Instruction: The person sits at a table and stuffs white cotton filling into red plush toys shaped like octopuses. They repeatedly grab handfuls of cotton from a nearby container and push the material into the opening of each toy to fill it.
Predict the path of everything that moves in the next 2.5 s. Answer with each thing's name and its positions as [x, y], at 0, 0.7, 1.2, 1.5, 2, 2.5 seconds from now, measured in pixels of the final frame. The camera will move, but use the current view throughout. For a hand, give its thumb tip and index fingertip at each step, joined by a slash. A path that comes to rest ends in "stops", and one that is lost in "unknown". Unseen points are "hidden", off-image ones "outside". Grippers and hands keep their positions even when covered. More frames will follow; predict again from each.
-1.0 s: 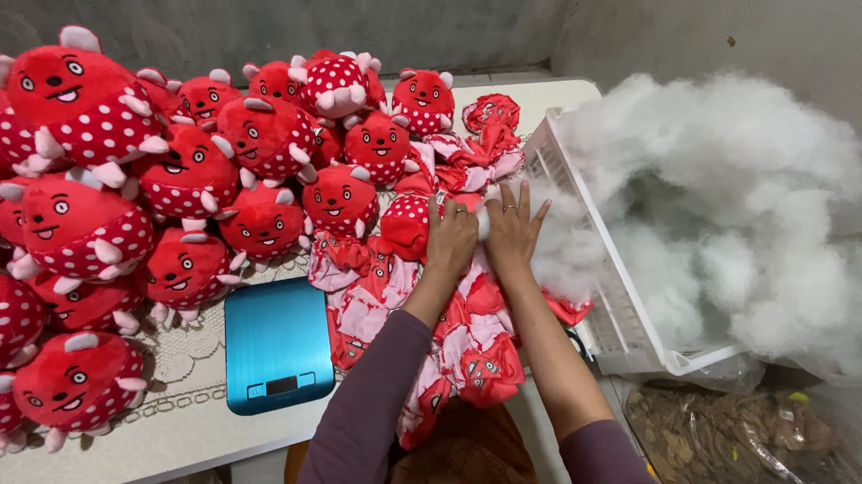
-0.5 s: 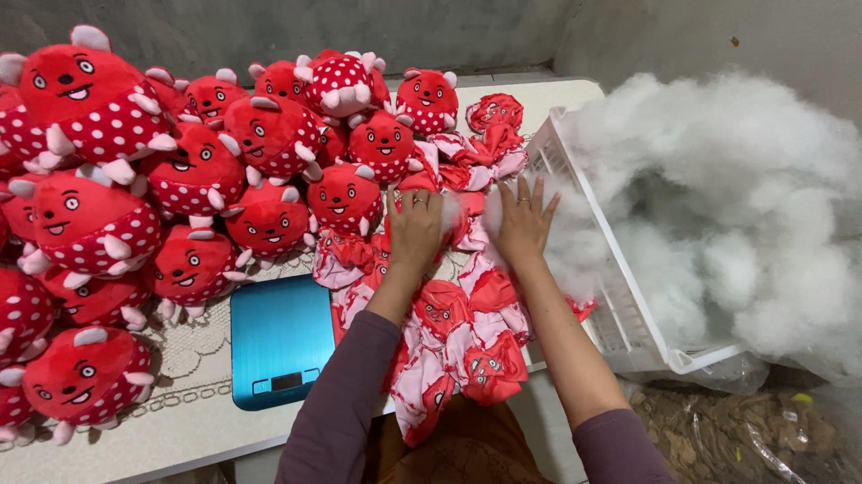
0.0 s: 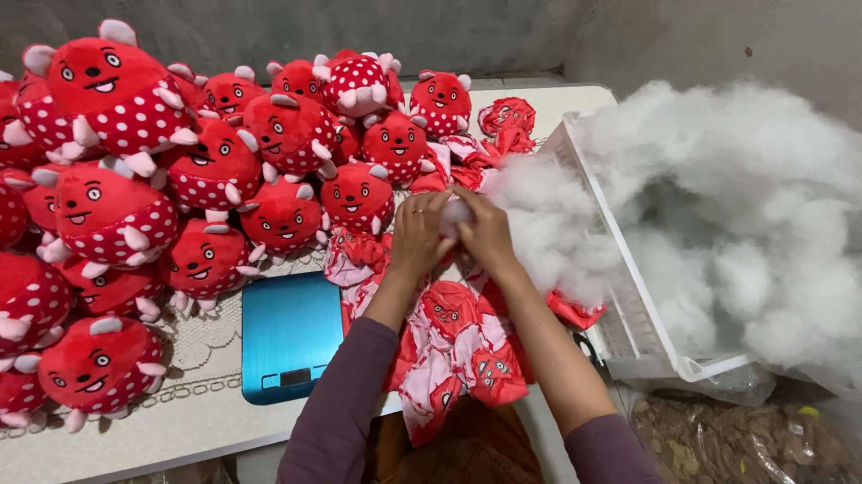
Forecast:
wad of white cotton filling: [455, 215] [428, 243] [428, 247] [428, 250] hidden hidden
left hand: [449, 229]/[445, 192] [420, 235]/[411, 207] stops
right hand: [460, 217]/[449, 187] [431, 248]/[430, 238] [425, 229]/[417, 193] [437, 270]/[428, 247] [423, 213]/[415, 202] [432, 257]/[426, 237]

